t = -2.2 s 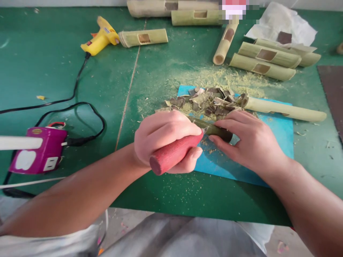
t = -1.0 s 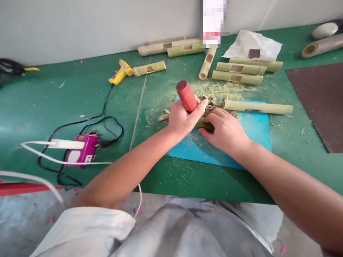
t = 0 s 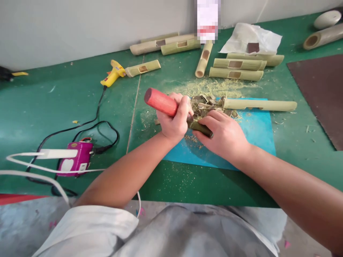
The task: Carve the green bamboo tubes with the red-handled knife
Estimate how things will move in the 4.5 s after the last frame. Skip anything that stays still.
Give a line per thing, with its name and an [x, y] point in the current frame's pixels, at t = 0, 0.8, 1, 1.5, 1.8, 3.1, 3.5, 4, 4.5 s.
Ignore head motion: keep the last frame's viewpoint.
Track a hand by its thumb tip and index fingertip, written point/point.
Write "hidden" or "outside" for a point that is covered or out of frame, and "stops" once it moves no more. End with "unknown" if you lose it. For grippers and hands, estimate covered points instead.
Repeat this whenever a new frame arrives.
red-handled carving knife: [168, 106] [177, 106] [178, 106] [179, 106] [177, 106] [179, 102] [181, 107] [178, 102] [183, 102]
left hand: [187, 96]/[185, 112] [200, 103]/[192, 115] [200, 104]/[193, 115] [201, 105]/[196, 115] [198, 103]/[195, 114] [200, 99]/[195, 114] [206, 105]/[193, 118] [203, 100]/[195, 113] [206, 100]/[190, 118]

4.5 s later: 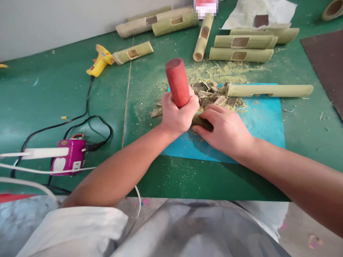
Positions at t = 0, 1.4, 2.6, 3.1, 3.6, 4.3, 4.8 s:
red-handled carving knife: [180, 89] [170, 80] [173, 83] [167, 91] [176, 91] [170, 86] [167, 83]
left hand: [207, 85]/[188, 108] [201, 81]/[190, 104] [199, 78]/[194, 95] [185, 85]/[185, 99] [206, 88]/[196, 105] [197, 80]/[191, 100] [194, 81]/[186, 101]

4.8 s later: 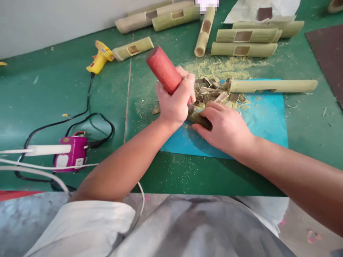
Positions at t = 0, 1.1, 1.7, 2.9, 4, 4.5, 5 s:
red-handled carving knife: [169, 77] [183, 85] [190, 92] [186, 109] [190, 100] [187, 101] [186, 94]
dark green bamboo tube: [200, 119] [202, 120] [208, 117] [211, 124] [210, 124] [210, 124] [207, 127]
left hand: [197, 75]/[188, 97] [211, 80]/[200, 97] [216, 87]/[208, 100] [213, 101]/[206, 108] [217, 93]/[205, 106] [214, 95]/[205, 106] [212, 92]/[202, 110]
right hand: [197, 125]/[202, 124] [200, 124]/[204, 120] [210, 124]/[211, 116] [212, 128]/[216, 127] [208, 129]/[212, 127] [208, 128]/[213, 125] [201, 133]/[209, 130]

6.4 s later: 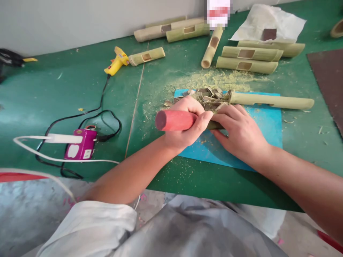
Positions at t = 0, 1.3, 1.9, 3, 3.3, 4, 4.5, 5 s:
red-handled carving knife: [181, 121] [189, 110] [186, 110] [187, 106] [185, 110] [182, 124] [187, 122] [188, 118]
dark green bamboo tube: [214, 124] [210, 132] [208, 133] [209, 133] [209, 133] [216, 127] [222, 127] [219, 128]
left hand: [212, 114]/[202, 119] [212, 108]/[203, 117] [209, 107]/[202, 116] [213, 102]/[203, 116] [207, 107]/[205, 119] [215, 117]/[201, 124] [220, 122]/[207, 124] [216, 117]/[206, 121]
right hand: [214, 128]/[210, 124] [205, 133]/[211, 135] [203, 134]/[210, 136] [205, 135]/[211, 137] [205, 136]/[213, 137] [218, 132]/[214, 126] [221, 131]/[214, 125] [214, 131]/[214, 128]

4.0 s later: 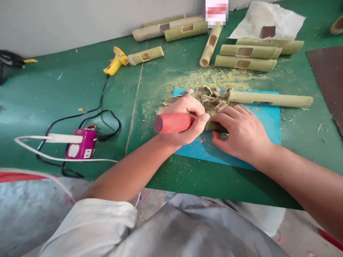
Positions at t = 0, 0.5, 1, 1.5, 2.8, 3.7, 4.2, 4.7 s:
red-handled carving knife: [180, 123] [184, 121] [185, 117] [190, 107] [186, 99] [187, 108] [185, 109] [187, 105]
dark green bamboo tube: [215, 126] [220, 125] [217, 127] [212, 131] [208, 130] [207, 133] [206, 133] [205, 136]
left hand: [212, 115]/[199, 122] [216, 120]/[205, 122] [213, 115]/[203, 119] [214, 107]/[205, 115] [208, 97]/[203, 114] [213, 107]/[205, 114] [208, 106]/[203, 113] [211, 103]/[200, 117]
right hand: [216, 131]/[213, 125] [220, 130]/[213, 124] [212, 130]/[212, 127] [206, 132]/[212, 134] [203, 134]/[211, 134] [204, 136]/[210, 134] [204, 136]/[211, 135] [201, 138]/[208, 138]

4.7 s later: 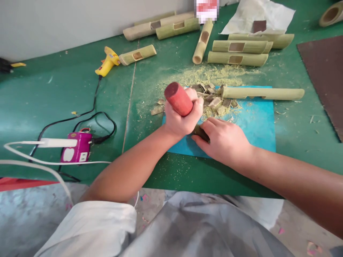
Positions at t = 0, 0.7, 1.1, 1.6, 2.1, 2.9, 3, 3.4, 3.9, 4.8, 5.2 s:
red-handled carving knife: [181, 102] [130, 89] [118, 84] [129, 82] [174, 102] [174, 102] [180, 102] [186, 100] [181, 99] [176, 96] [182, 96]
dark green bamboo tube: [201, 133] [191, 124] [189, 129] [196, 117] [203, 125] [203, 123] [204, 124] [203, 125] stops
left hand: [204, 99]/[195, 114] [137, 72]/[150, 94] [116, 60]/[138, 88] [141, 58]/[156, 86] [196, 97]/[191, 107] [197, 99]/[192, 109] [202, 99]/[195, 107] [205, 95]/[198, 106] [201, 95]/[196, 106] [198, 91]/[193, 106] [204, 92]/[192, 111]
right hand: [197, 136]/[205, 135] [211, 115]/[194, 112] [185, 119]/[184, 122] [201, 123]/[201, 115] [199, 129]/[205, 123] [198, 127]/[204, 124] [198, 128]/[204, 123] [197, 125]/[203, 122] [196, 126]/[202, 122] [195, 126]/[200, 125] [195, 127]/[200, 126]

